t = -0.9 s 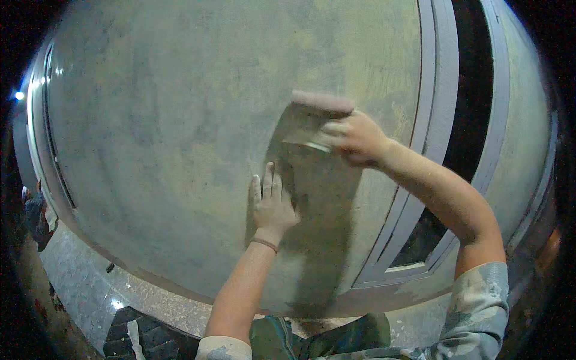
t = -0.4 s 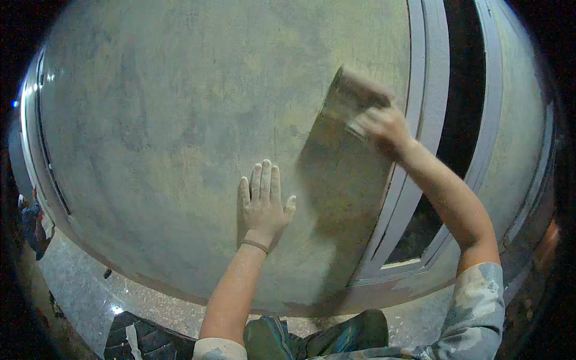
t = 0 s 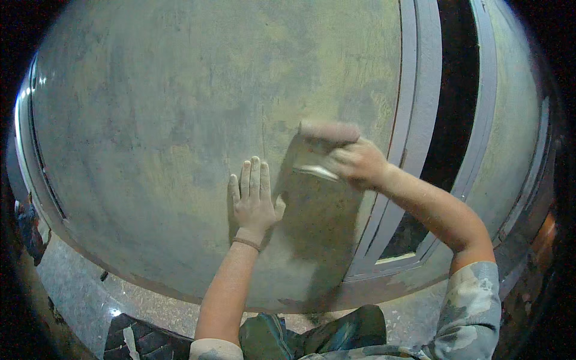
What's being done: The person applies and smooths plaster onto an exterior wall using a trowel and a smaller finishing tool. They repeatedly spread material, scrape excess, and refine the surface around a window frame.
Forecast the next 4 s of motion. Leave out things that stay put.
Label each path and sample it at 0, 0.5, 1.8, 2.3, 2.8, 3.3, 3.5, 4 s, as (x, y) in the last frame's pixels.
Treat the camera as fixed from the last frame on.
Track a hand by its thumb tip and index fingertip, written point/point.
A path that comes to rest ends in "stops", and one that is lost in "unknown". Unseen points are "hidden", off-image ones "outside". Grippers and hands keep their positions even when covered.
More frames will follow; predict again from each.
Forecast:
curled pinkish sandpaper sheet: (324, 148) (325, 137) (281, 182) (280, 140) (338, 78) (370, 52) (302, 181) (304, 312)
left hand: (279, 195)/(261, 161) (279, 195)/(262, 163) (254, 218)/(235, 189) (256, 215)/(234, 190) (253, 216)/(231, 191) (251, 216)/(227, 190) (249, 217)/(229, 189) (297, 119)/(275, 78)
right hand: (343, 154)/(330, 148) (339, 154)/(325, 145) (301, 190)/(287, 184) (297, 157)/(289, 151) (331, 123)/(323, 114) (358, 106)/(349, 89) (313, 206)/(303, 197) (308, 311)/(302, 298)

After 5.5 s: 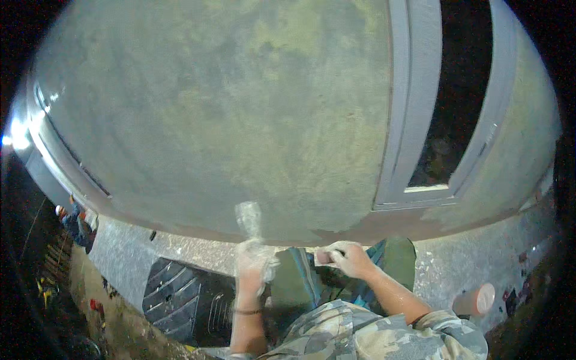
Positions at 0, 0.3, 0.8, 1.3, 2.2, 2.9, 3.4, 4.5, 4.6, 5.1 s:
curled pinkish sandpaper sheet: (323, 257) (341, 254) (345, 221) (343, 219) hidden (343, 251) (338, 257) (360, 254) (361, 252) hidden
plaster-covered putty knife: (254, 236) (346, 184) (351, 161) (349, 152) (356, 130) (344, 200) (337, 205) (369, 201) (370, 199) (373, 190)
left hand: (264, 254)/(255, 243) (350, 187)/(352, 190) (349, 148)/(359, 153) (351, 143)/(358, 150) (354, 132)/(363, 137) (347, 191)/(352, 197) (341, 212)/(342, 208) (367, 196)/(377, 200) (367, 193)/(379, 199) (372, 178)/(380, 190)
right hand: (331, 254)/(329, 248) (343, 228)/(341, 226) (354, 194)/(348, 199) (351, 190)/(347, 202) (363, 175)/(355, 180) (352, 223)/(348, 228) (348, 240)/(349, 240) (366, 232)/(359, 241) (367, 231)/(360, 239) (369, 221)/(367, 218)

